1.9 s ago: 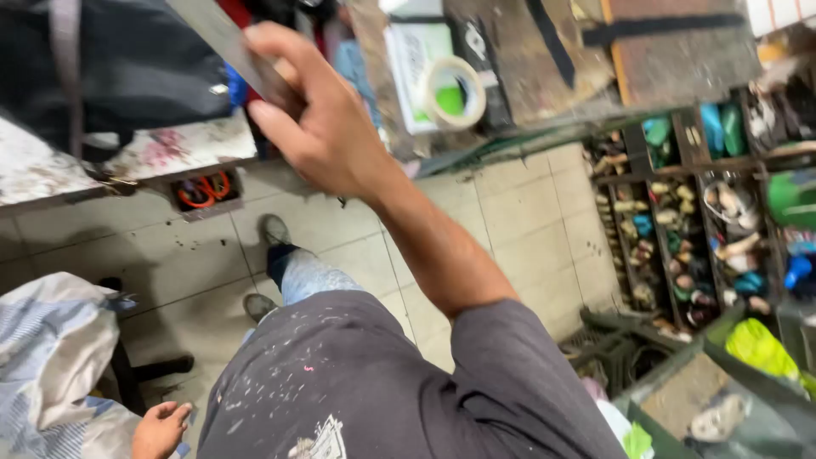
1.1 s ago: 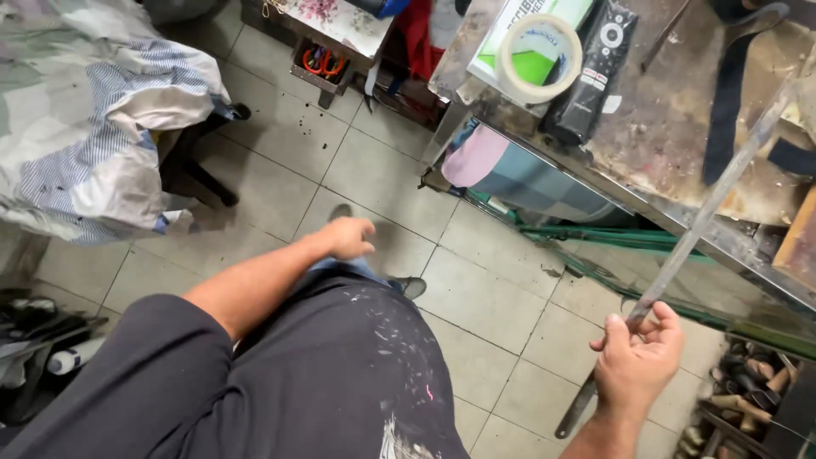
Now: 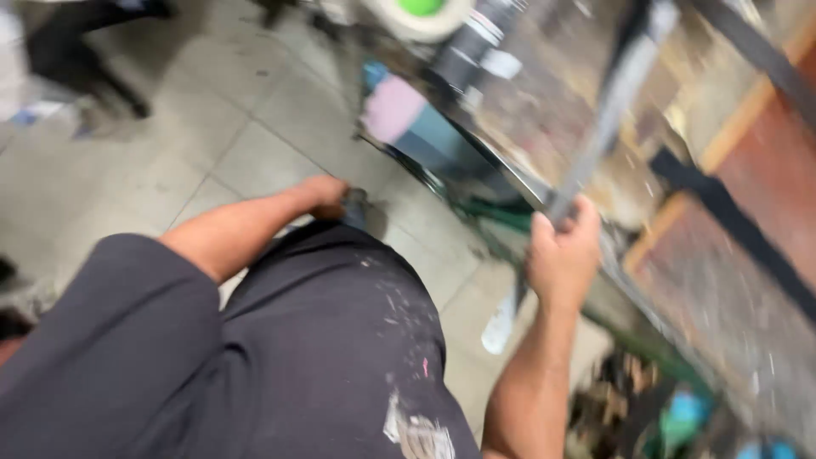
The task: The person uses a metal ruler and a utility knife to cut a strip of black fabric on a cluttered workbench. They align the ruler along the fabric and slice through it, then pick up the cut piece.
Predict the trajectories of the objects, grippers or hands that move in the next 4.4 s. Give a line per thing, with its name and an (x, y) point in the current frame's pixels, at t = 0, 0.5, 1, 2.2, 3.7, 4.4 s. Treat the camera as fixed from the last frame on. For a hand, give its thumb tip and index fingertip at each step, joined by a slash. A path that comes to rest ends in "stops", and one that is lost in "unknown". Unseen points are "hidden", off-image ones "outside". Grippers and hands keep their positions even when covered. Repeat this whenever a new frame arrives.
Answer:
long metal ruler: (580, 172) (564, 182) hidden hidden (573, 120) (582, 217)
wooden-handled knife: hidden hidden hidden hidden (221, 58) (533, 293)
left hand: (346, 215)/(345, 198) (263, 209)/(262, 202) outside outside (196, 24)/(191, 6) (401, 236)/(420, 217)
right hand: (540, 217)/(572, 198) (500, 308)/(510, 287) (249, 141)/(257, 124) outside (222, 89)/(251, 81) (503, 290)/(531, 306)

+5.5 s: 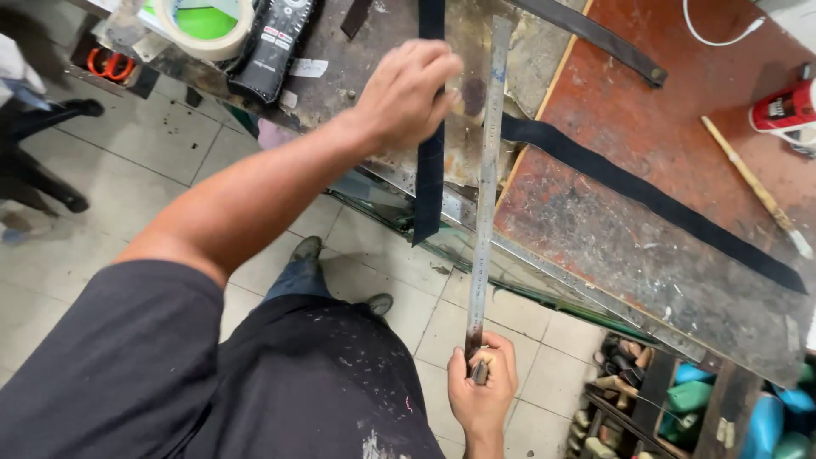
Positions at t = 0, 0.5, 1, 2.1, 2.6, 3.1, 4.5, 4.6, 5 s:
long metal ruler: (487, 191) (468, 181) (441, 159) (426, 127) (428, 106) (413, 123) (457, 96) (459, 97) (464, 136)
wooden-handled knife: (479, 371) (464, 364) (440, 311) (417, 275) (415, 260) (421, 265) (441, 209) (446, 199) (463, 174)
black fabric strip: (431, 128) (426, 88) (421, 49) (407, 32) (402, 12) (408, 25) (411, 49) (413, 73) (410, 58)
right hand: (461, 349)/(473, 367) (448, 341)/(463, 358) (434, 304)/(446, 313) (416, 281)/(426, 286) (412, 262)/(424, 271) (421, 271)/(431, 274) (431, 219)/(450, 223) (435, 206)/(455, 215) (452, 196)/(477, 172)

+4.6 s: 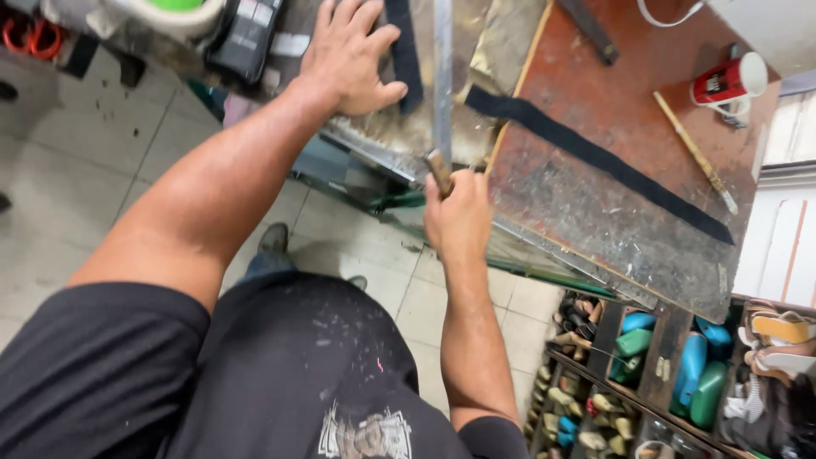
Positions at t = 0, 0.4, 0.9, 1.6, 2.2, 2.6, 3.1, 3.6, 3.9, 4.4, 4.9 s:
long metal ruler: (442, 70) (447, 105) stops
wooden-handled knife: (440, 172) (462, 145) (481, 196) (426, 115) (426, 112) (425, 112) (421, 112) (425, 148) (453, 99) (525, 84) (443, 90)
black fabric strip: (403, 45) (400, 29) (363, 31) (354, 4) outside outside outside outside outside outside outside
left hand: (402, 89)/(392, 37) (402, 97)/(404, 93) (388, 106)/(388, 99) (382, 107)/(388, 78) (383, 105)/(393, 74) (388, 116)/(401, 67) (393, 119)/(402, 66) (384, 128)/(402, 77) (378, 106)/(376, 87) (379, 110)/(381, 85) (383, 115)/(397, 73)
right hand: (430, 179)/(449, 187) (452, 167)/(476, 142) (452, 211)/(484, 188) (412, 99)/(417, 86) (412, 99)/(419, 87) (412, 95)/(418, 86) (409, 96)/(415, 85) (409, 132)/(410, 120) (447, 117)/(443, 89) (519, 94)/(524, 94) (441, 71)/(431, 74)

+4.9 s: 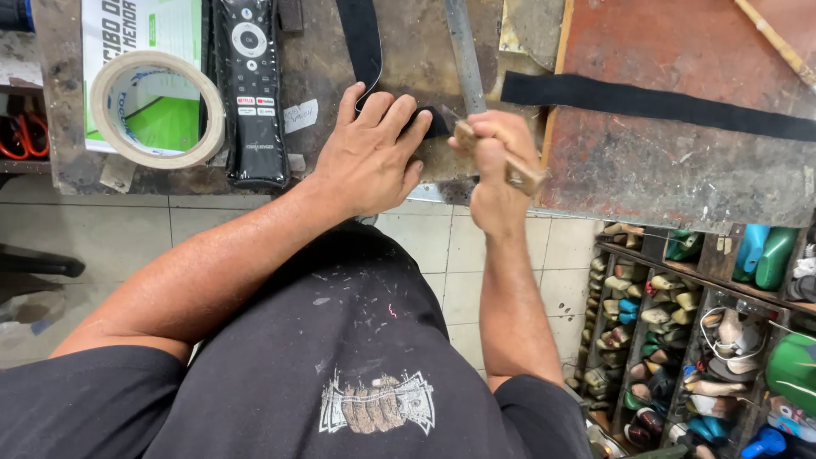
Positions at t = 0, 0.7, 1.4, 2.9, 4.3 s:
long metal ruler: (471, 87) (471, 87) (471, 87) (471, 87) (513, 138)
wooden-handled knife: (495, 156) (474, 154) (463, 168) outside (528, 303)
black fabric strip: (362, 51) (363, 48) (365, 53) (365, 41) (428, 76)
left hand: (419, 163)/(424, 114) (419, 160)/(423, 113) (418, 155)/(423, 108) (420, 160)/(429, 118) (437, 92)/(414, 40)
right hand: (491, 142)/(472, 131) (455, 140)/(458, 130) (445, 147)/(451, 141) (697, 20)/(693, 6) (511, 290)/(529, 270)

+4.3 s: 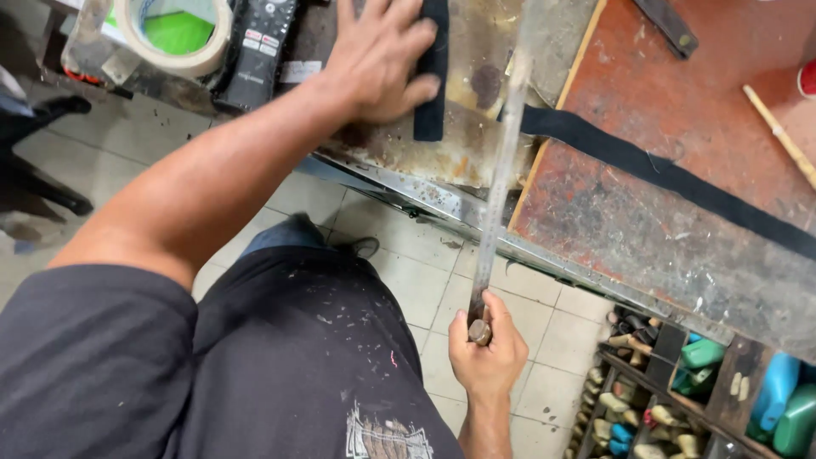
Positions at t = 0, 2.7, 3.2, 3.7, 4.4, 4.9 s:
long metal ruler: (505, 159) (433, 159) (434, 161) (436, 147) (435, 150) (437, 155)
wooden-handled knife: (479, 331) (417, 308) (422, 305) (424, 303) stops
black fabric strip: (432, 70) (422, 108) (423, 108) (424, 109) (425, 90) (424, 87)
right hand: (465, 313)/(489, 296) (415, 299)/(428, 281) (417, 297)/(431, 280) (418, 299)/(431, 280) (414, 300)/(430, 283) (413, 298)/(432, 277)

